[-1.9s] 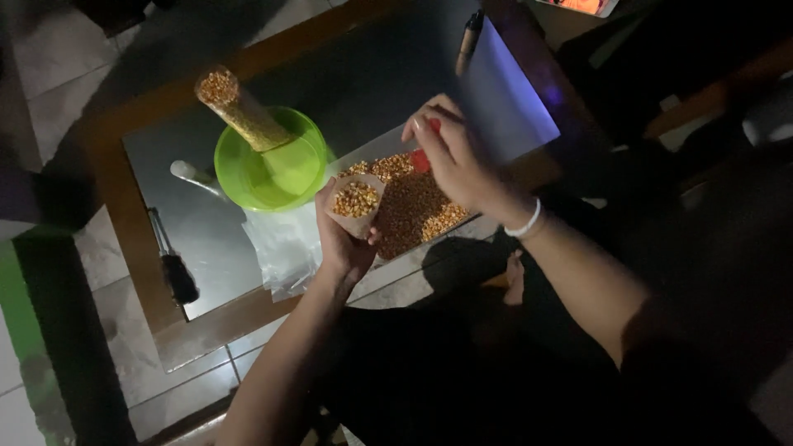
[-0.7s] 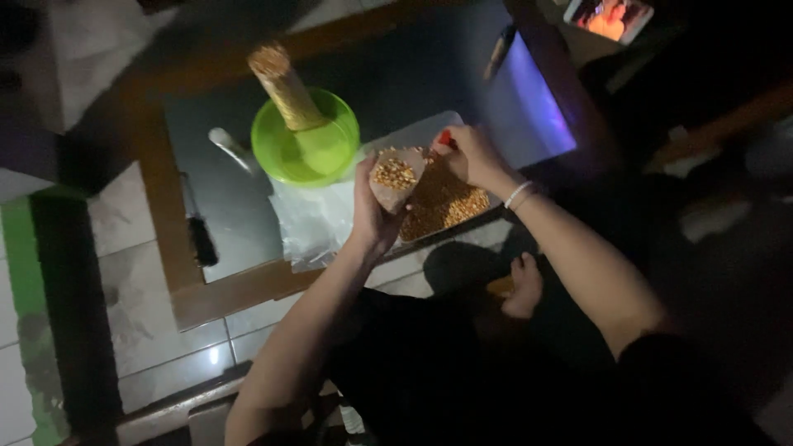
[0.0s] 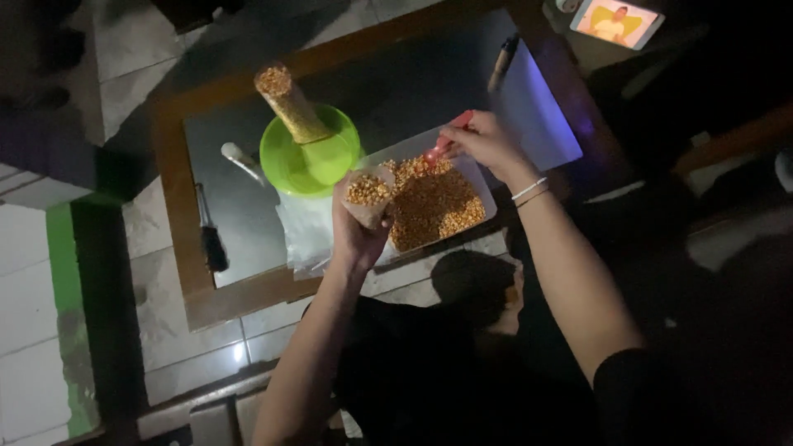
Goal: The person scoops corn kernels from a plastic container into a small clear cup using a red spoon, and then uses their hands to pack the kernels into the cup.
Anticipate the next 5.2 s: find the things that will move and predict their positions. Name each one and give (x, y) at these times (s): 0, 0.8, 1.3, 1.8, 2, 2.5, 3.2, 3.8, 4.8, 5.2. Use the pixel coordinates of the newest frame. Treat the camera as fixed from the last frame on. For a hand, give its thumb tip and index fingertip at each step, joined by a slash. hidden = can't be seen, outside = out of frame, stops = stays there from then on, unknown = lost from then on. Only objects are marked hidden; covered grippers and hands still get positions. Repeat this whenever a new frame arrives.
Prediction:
red plastic spoon: (449, 136) (402, 156) (423, 134) (422, 147) (422, 140) (443, 132) (420, 136) (437, 113) (439, 127) (420, 143)
left hand: (345, 166)/(371, 172) (349, 162)/(392, 173) (345, 158)/(386, 174) (351, 159)/(388, 172) (349, 162)/(386, 174) (345, 166)/(381, 183) (351, 168)/(387, 168) (346, 161)/(387, 169) (347, 173)/(378, 175) (350, 174)/(380, 174)
right hand: (444, 128)/(445, 134) (401, 158)/(396, 156) (421, 130)/(414, 128) (414, 138)/(416, 142) (411, 145)/(409, 145) (438, 120)/(441, 125) (420, 132)/(415, 125) (439, 105)/(436, 106) (443, 118)/(442, 118) (418, 140)/(416, 131)

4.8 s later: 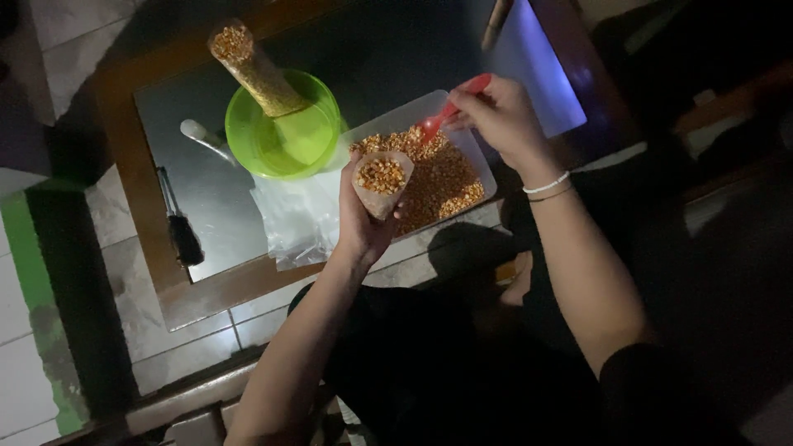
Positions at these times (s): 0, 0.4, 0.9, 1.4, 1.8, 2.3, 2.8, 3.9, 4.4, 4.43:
red plastic spoon: (450, 108) (430, 124) (423, 136) (459, 91) (424, 136) (453, 108) (439, 116) (428, 128) (457, 93) (457, 93)
right hand: (454, 98)/(453, 97) (429, 122)/(426, 111) (422, 128)/(417, 126) (461, 77)/(457, 78) (427, 119)/(436, 139) (452, 92)/(454, 99) (438, 110)/(435, 105) (424, 123)/(424, 129) (463, 79)/(458, 76) (462, 80)/(456, 77)

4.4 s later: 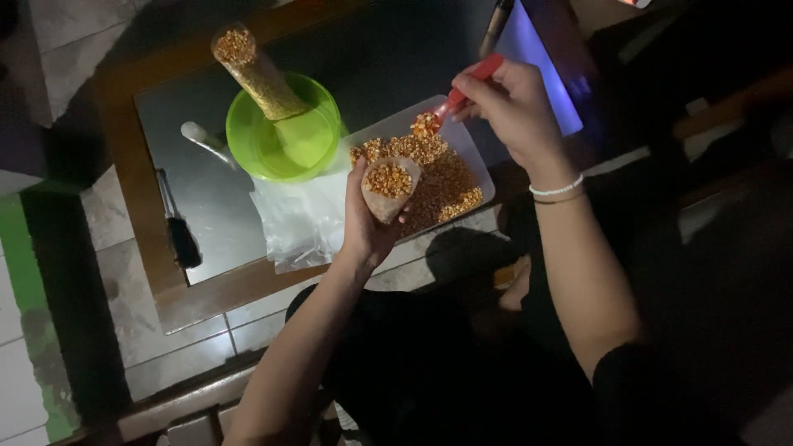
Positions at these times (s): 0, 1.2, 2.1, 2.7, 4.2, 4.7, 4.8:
red plastic spoon: (455, 98) (414, 152) (454, 103) (409, 149) (451, 92) (428, 134) (434, 129)
right hand: (460, 85)/(454, 82) (404, 160)/(416, 175) (462, 89)/(456, 88) (404, 146)/(402, 140) (448, 87)/(447, 78) (419, 134)/(421, 142) (431, 124)/(432, 127)

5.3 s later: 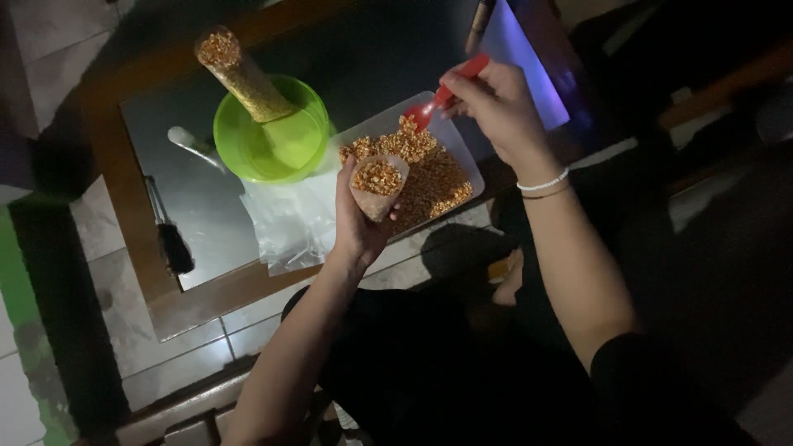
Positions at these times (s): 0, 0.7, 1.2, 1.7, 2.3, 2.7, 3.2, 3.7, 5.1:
red plastic spoon: (444, 94) (392, 154) (403, 149) (421, 129) (441, 101) (406, 140) (397, 153) (402, 148) (432, 123)
right hand: (448, 83)/(442, 82) (389, 151)/(382, 152) (396, 159)/(405, 163) (420, 116)/(420, 124) (446, 90)/(440, 85) (401, 135)/(399, 133) (394, 149)/(387, 154) (402, 144)/(396, 148) (433, 112)/(436, 110)

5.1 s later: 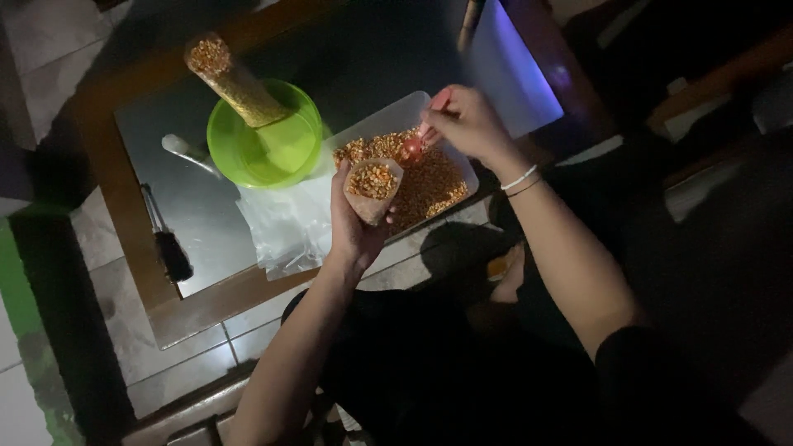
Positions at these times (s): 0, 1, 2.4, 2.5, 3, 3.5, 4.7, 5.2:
red plastic spoon: (426, 124) (400, 137) (421, 122) (424, 118) (428, 101) (395, 145) (415, 133) (433, 110)
right hand: (427, 113)/(430, 111) (399, 136)/(401, 123) (421, 115)/(422, 115) (424, 109)/(427, 111) (431, 89)/(429, 86) (393, 139)/(389, 130) (411, 130)/(415, 127) (433, 100)/(435, 102)

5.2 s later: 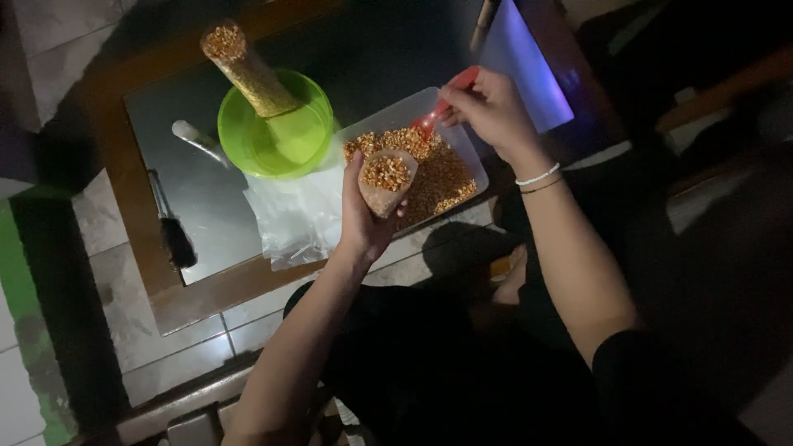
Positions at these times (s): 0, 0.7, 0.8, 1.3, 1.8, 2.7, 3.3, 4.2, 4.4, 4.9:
red plastic spoon: (444, 104) (416, 124) (412, 131) (434, 103) (422, 141) (449, 96) (418, 130) (429, 129) (435, 120) (449, 98)
right hand: (444, 94)/(445, 97) (415, 121)/(416, 111) (410, 131)/(408, 121) (430, 90)/(430, 85) (418, 161)/(416, 149) (456, 82)/(456, 83) (421, 122)/(421, 117) (425, 121)/(429, 125) (437, 112)/(438, 115) (456, 83)/(456, 87)

